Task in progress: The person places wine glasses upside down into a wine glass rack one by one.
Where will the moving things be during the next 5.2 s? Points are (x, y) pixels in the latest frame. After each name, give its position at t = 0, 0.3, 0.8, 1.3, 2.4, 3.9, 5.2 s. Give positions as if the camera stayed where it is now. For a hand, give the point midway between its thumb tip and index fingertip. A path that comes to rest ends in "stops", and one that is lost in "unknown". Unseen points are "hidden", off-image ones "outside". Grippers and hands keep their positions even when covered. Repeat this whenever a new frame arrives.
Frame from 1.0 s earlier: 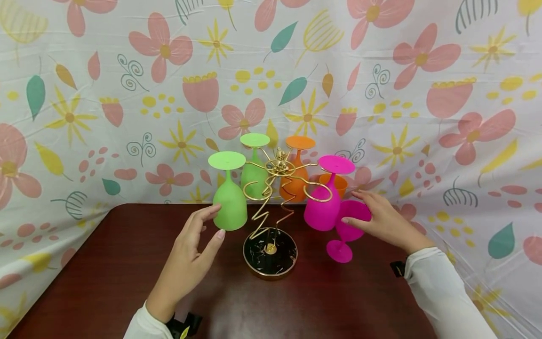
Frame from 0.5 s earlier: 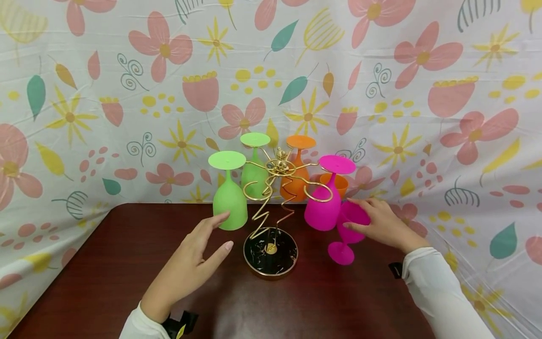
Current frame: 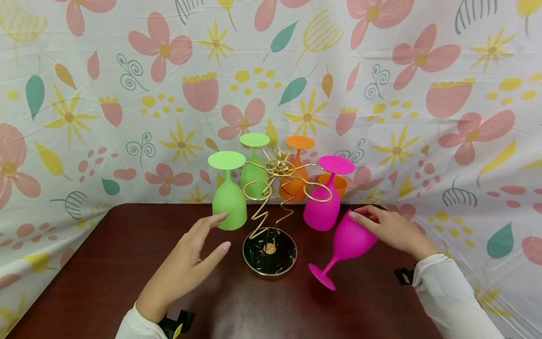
pink plastic wine glass: (347, 245) (338, 253) (317, 265) (309, 268) (293, 273) (270, 265) (234, 228)
left hand: (236, 230) (236, 230) (240, 236) (251, 246) (302, 268) (280, 252) (238, 215)
right hand: (362, 215) (357, 229) (336, 245) (323, 252) (304, 260) (340, 199) (323, 201)

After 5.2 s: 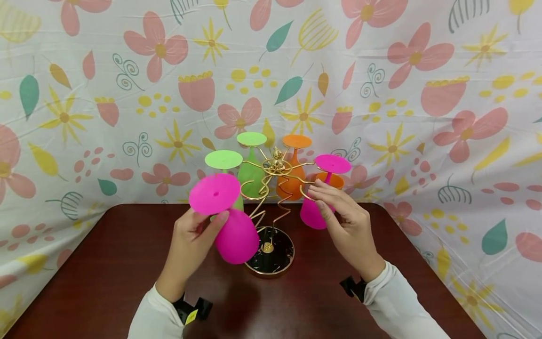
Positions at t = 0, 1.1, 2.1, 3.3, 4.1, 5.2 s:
pink plastic wine glass: (231, 227) (253, 224) stops
left hand: (235, 214) (269, 204) (256, 211) (210, 220) (211, 227) (213, 233)
right hand: (319, 199) (321, 201) (321, 201) (321, 200) (368, 177) (338, 182)

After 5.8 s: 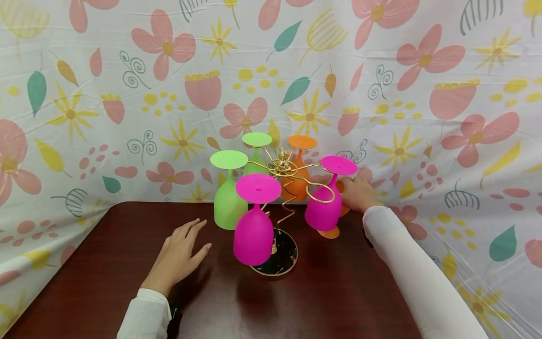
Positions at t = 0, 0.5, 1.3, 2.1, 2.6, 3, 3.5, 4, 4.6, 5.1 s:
orange plastic wine glass: (340, 206) (349, 218) (351, 243) (333, 256) (327, 263) (318, 264) (316, 270) (314, 272) (311, 257) (306, 234)
left hand: (216, 233) (216, 233) (214, 233) (214, 239) (221, 265) (247, 292) (312, 270) (321, 260) (322, 238) (314, 212)
right hand: (342, 186) (353, 193) (369, 218) (359, 241) (345, 252) (329, 257) (324, 261) (322, 262) (317, 261) (317, 260)

